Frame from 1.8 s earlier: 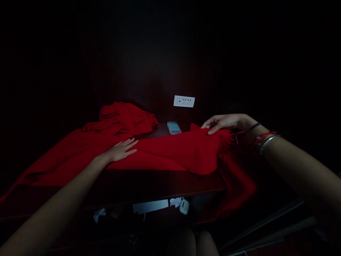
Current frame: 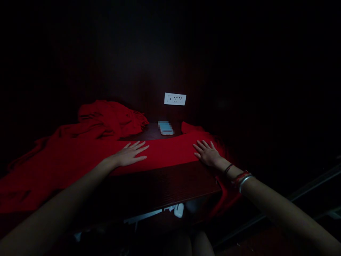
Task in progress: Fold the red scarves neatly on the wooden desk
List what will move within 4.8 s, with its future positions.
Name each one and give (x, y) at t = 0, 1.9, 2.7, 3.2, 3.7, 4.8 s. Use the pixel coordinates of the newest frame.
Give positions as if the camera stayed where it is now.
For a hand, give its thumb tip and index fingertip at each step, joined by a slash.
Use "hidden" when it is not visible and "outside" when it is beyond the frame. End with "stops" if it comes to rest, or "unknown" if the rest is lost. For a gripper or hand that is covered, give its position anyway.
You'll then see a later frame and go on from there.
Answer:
right hand: (194, 154)/(193, 145) (213, 120)/(212, 121) unknown

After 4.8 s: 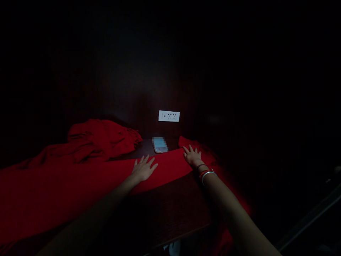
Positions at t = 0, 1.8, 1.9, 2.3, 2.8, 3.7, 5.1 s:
left hand: (157, 164)/(154, 158) (155, 163)/(153, 158) (155, 163)/(153, 158) (155, 164)/(153, 155) (140, 167)/(135, 161) (134, 178)/(131, 164) unknown

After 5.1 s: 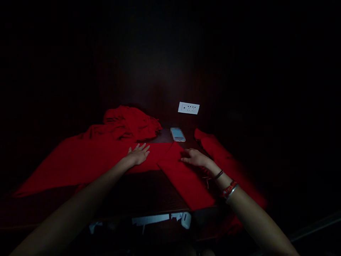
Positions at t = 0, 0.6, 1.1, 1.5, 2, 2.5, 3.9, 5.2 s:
red fringed scarf: (141, 158) (142, 160) (143, 157) (145, 157) (146, 158) (150, 161) (154, 162) (154, 161)
right hand: (182, 161)/(181, 154) (173, 157)/(171, 159) (187, 148)/(186, 143) (178, 158)/(180, 150) (169, 171)/(163, 156) (189, 156)/(189, 154) (181, 155)/(183, 147) (177, 150)/(183, 146)

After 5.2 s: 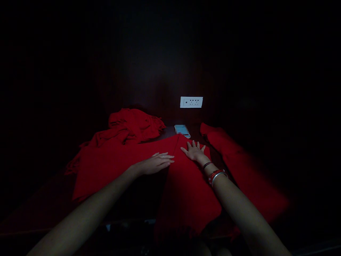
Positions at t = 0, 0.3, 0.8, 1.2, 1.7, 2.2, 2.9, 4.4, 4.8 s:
left hand: (170, 163)/(176, 163) (171, 159)/(175, 160) (181, 136)/(178, 131) (181, 138)/(182, 134) (178, 139)/(179, 131) (173, 160)/(169, 150) (171, 168)/(164, 152) (160, 159)/(154, 145) (168, 159)/(161, 148)
right hand: (181, 147)/(188, 142) (199, 144)/(198, 144) (200, 140)/(200, 140) (204, 142)/(200, 140) (190, 146)/(188, 141) (180, 150)/(182, 142) unknown

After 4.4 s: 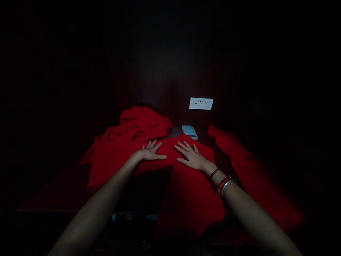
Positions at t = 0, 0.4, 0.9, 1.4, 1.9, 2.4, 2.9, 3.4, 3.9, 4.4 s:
red fringed scarf: (166, 158) (167, 157) (166, 157) (166, 157) (167, 158) (165, 158) (165, 165) (182, 173) (184, 172) (185, 176)
left hand: (167, 158)/(161, 144) (175, 158)/(168, 147) (177, 157)/(172, 146) (177, 162)/(182, 155) (173, 161)/(175, 151) (144, 155)/(141, 141) unknown

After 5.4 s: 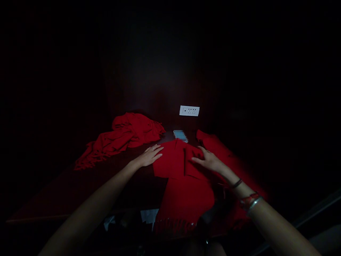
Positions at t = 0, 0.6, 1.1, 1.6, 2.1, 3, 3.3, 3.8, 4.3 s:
red fringed scarf: (184, 175) (177, 174) (180, 172) (176, 175) (173, 173) (176, 173) (175, 166) (176, 172) (173, 170)
left hand: (161, 155)/(163, 148) (162, 168)/(168, 159) unknown
right hand: (194, 159)/(198, 147) (199, 148)/(196, 138) (242, 129)/(245, 117) (206, 154)/(204, 147) (189, 173)/(182, 162) (197, 149)/(198, 151) (206, 146)/(206, 148) (199, 144)/(198, 145) (190, 147)/(190, 147)

